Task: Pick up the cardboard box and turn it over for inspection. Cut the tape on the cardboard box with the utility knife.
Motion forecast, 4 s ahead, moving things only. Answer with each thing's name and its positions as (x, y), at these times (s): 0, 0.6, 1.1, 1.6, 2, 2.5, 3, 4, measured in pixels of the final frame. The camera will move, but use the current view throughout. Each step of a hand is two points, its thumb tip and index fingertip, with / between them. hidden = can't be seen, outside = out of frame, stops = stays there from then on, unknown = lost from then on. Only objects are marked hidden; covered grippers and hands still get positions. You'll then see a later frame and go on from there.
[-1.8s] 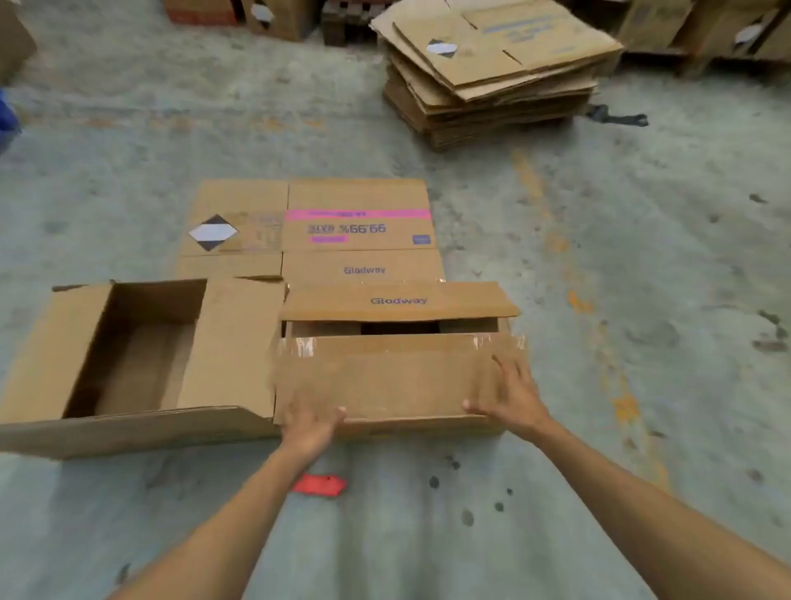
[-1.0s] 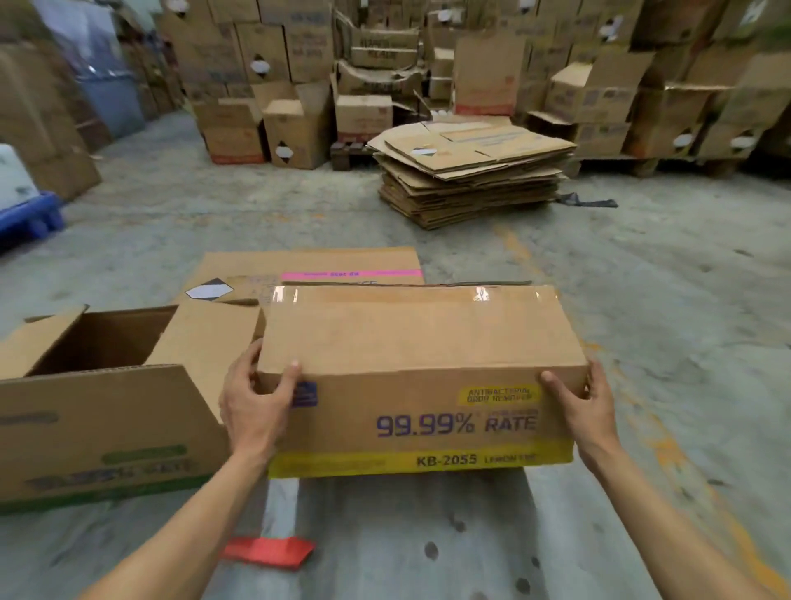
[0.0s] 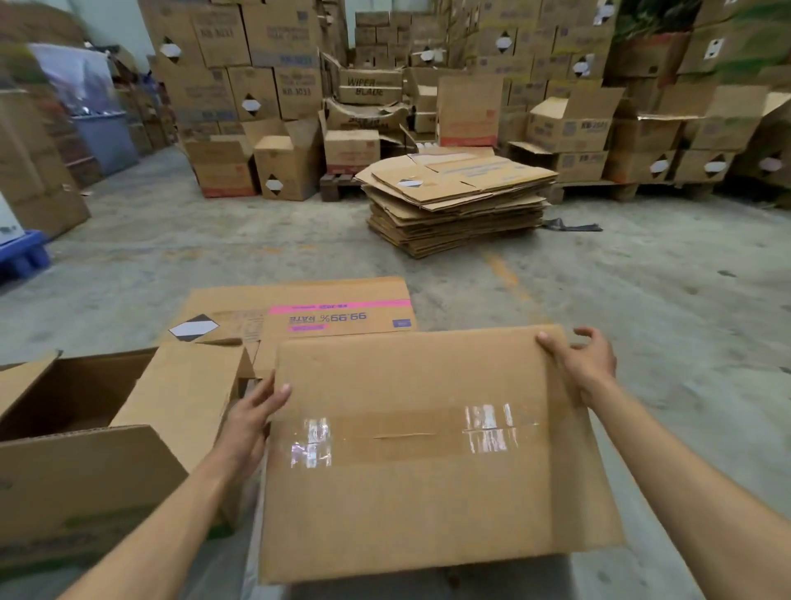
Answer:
cardboard box with yellow stripe: (433, 452) (423, 412) (429, 392) (426, 437) (424, 454) (433, 455) stops
red utility knife: outside outside outside outside outside outside outside (387, 419)
left hand: (297, 386)/(293, 369) (300, 401)/(319, 414) (278, 344)/(296, 379) (296, 408)/(307, 405) (302, 446)/(297, 419) (311, 440)/(303, 413) (315, 442)/(304, 415) (315, 430)/(287, 426)
right hand: (538, 330)/(568, 332) (528, 359)/(554, 370) (528, 317)/(554, 321) (503, 359)/(521, 352) (506, 416)/(518, 400) (396, 473)/(388, 467) outside (391, 427)/(386, 429)

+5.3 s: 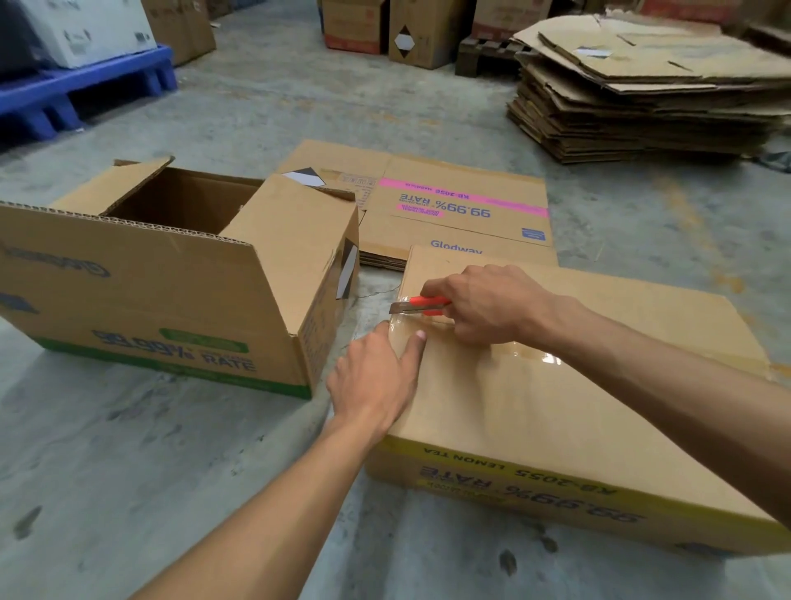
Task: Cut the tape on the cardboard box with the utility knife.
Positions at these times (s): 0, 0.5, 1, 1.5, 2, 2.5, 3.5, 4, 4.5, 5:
cardboard box with yellow stripe: (575, 402) (575, 402) (575, 402) (575, 402) (552, 395) (537, 390) (534, 367) stops
red utility knife: (435, 306) (464, 312) (561, 326) (658, 345) (691, 355) outside outside outside outside outside
left hand: (421, 326)/(396, 334) (419, 326)/(393, 331) (424, 326)/(394, 302) (423, 339)/(443, 299) (595, 357)/(569, 310) (595, 359)/(572, 311) (763, 382)/(741, 346) (770, 382)/(741, 345) (765, 380)/(739, 345) (767, 378)/(746, 347)
right hand: (433, 306)/(419, 291) (477, 309)/(442, 301) (567, 326)/(537, 323) (679, 347)/(631, 342) (714, 359)/(666, 349) outside/(785, 371) outside outside outside outside

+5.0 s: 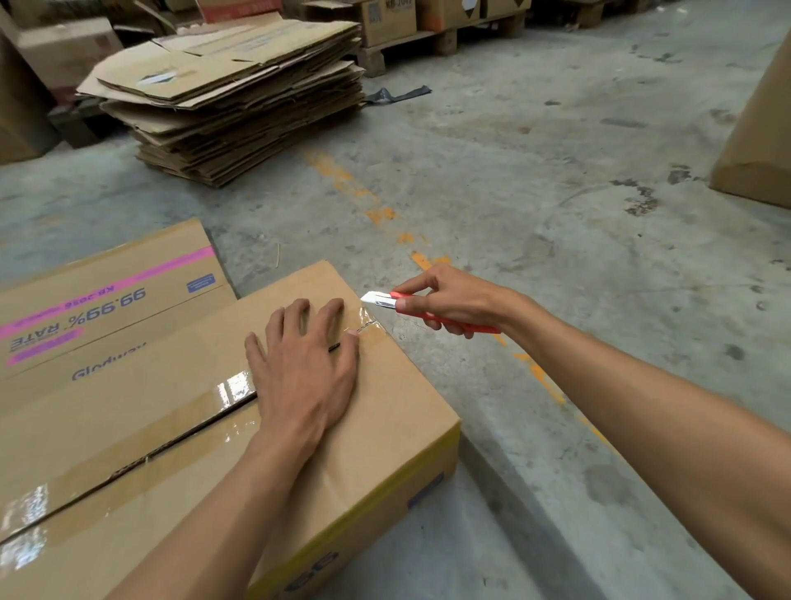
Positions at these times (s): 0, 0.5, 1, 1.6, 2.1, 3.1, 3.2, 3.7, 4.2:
cardboard box with yellow stripe: (222, 448) (222, 448) (222, 448) (222, 448) (222, 448) (222, 448) (222, 448) (264, 435) (268, 425)
red utility knife: (426, 312) (435, 319) (441, 327) (448, 338) (464, 351) (450, 339) (452, 339) (436, 334) (409, 306)
left hand: (349, 330)/(339, 304) (344, 326)/(334, 297) (344, 324)/(337, 296) (342, 322)/(341, 294) (345, 322)/(352, 292) (333, 366)/(367, 305) (332, 365)/(363, 301) (333, 293)/(356, 293) (321, 271)/(341, 275)
right hand: (394, 300)/(382, 294) (401, 306)/(389, 299) (410, 312)/(398, 306) (421, 323)/(408, 314) (432, 339)/(418, 329) (422, 324)/(406, 316) (423, 324)/(409, 321) (414, 316)/(400, 313) (388, 281)/(382, 288)

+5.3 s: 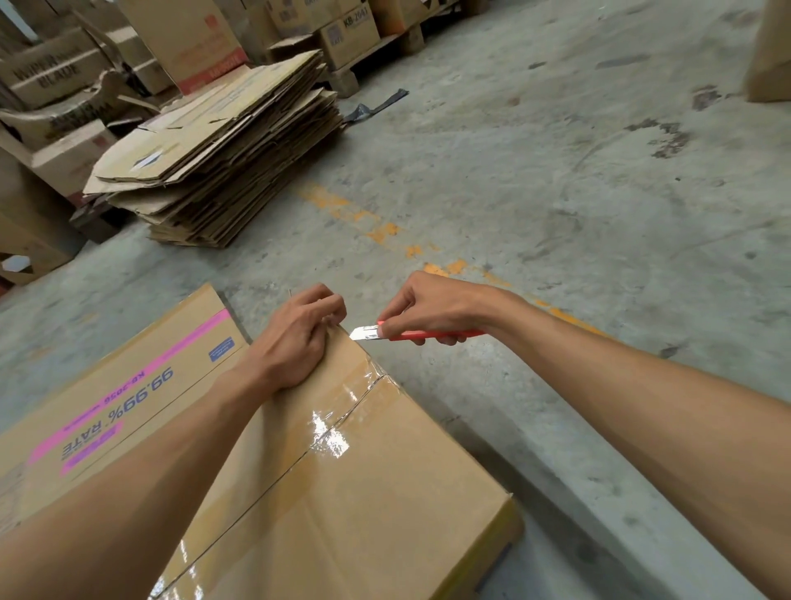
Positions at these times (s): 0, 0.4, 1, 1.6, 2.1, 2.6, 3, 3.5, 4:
cardboard box with yellow stripe: (321, 495) (322, 496) (325, 498) (331, 505) (327, 505) (323, 520) (302, 536) outside outside
red utility knife: (414, 333) (416, 331) (417, 334) (436, 352) (453, 377) (461, 383) (460, 379) (488, 405) (487, 410)
left hand: (316, 326)/(337, 325) (319, 324)/(332, 327) (322, 326)/(337, 332) (321, 327)/(336, 332) (321, 325)/(331, 330) (320, 327)/(333, 330) (322, 333)/(339, 311) (383, 444)/(351, 431) (369, 409)/(349, 438)
right hand: (380, 329)/(378, 339) (378, 329)/(376, 334) (378, 332)/(377, 339) (400, 353)/(410, 360) (419, 378)/(435, 392) (427, 383)/(426, 394) (426, 379)/(425, 387) (434, 386)/(434, 390) (433, 387)/(433, 386)

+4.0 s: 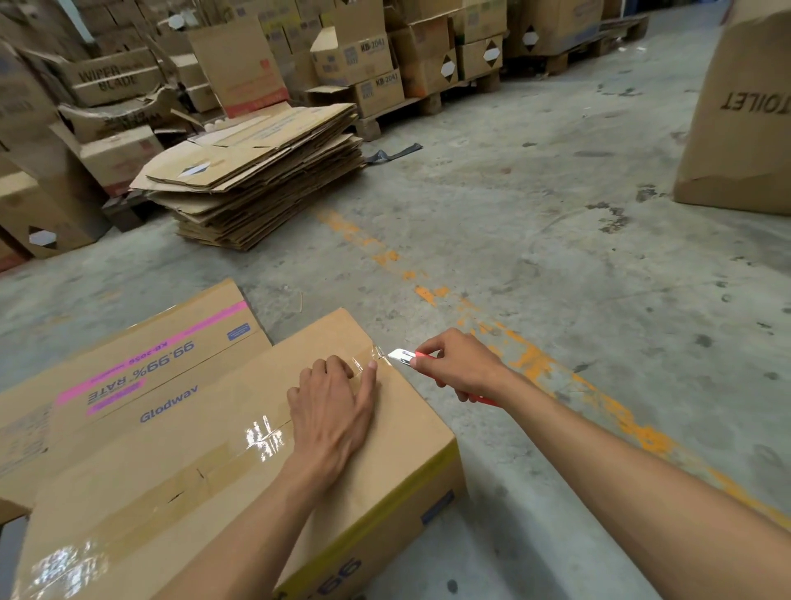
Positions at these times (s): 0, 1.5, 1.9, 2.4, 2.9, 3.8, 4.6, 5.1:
red utility knife: (445, 376) (378, 365) (127, 516) outside outside outside outside outside
left hand: (368, 361)/(351, 382) (299, 402)/(297, 397) (129, 534)/(49, 560) outside/(34, 554) outside outside outside outside
right hand: (411, 355)/(411, 359) (370, 358)/(358, 342) (233, 449)/(212, 446) (91, 505)/(79, 508) (47, 587)/(68, 513) (103, 589)/(117, 513) (92, 576)/(102, 515) (92, 548)/(84, 516)

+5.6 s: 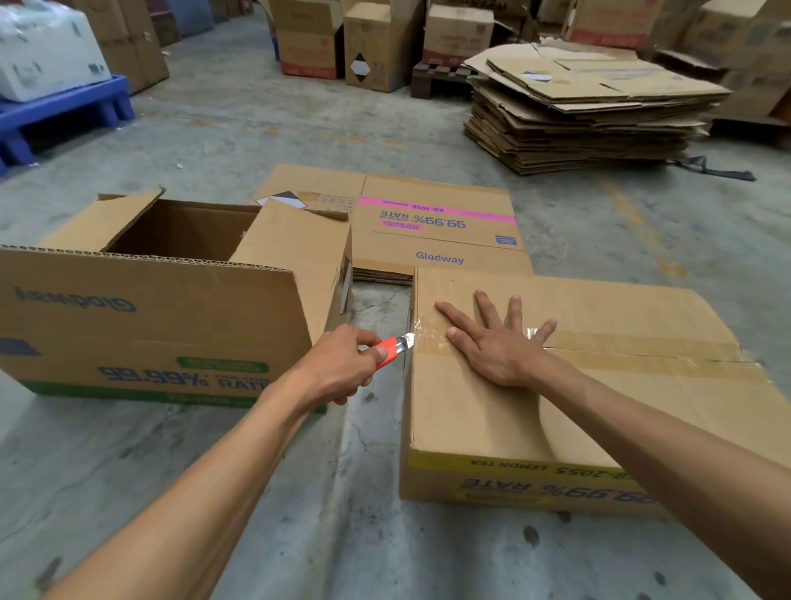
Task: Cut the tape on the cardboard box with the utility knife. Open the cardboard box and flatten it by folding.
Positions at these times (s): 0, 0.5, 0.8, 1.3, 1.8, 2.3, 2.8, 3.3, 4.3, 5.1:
cardboard box with yellow stripe: (581, 393) (581, 393) (581, 393) (581, 393) (581, 393) (581, 393) (594, 407) (666, 436) (616, 408) (612, 383)
red utility knife: (383, 354) (373, 381) (351, 404) (327, 548) (363, 575) outside stops
left hand: (384, 343)/(386, 337) (380, 364)/(389, 371) (366, 381)/(372, 402) (338, 495)/(344, 504) (364, 525)/(358, 513) (416, 377)/(421, 384) (439, 369)/(416, 350) (463, 298)/(492, 335) (497, 381)/(547, 384) (458, 323)/(508, 335)
right hand: (448, 324)/(442, 298) (448, 326)/(443, 298) (451, 323)/(444, 297) (449, 322)/(447, 298) (453, 330)/(452, 309) (505, 337)/(510, 313) (658, 345)/(695, 340) outside outside (722, 428)/(669, 409)

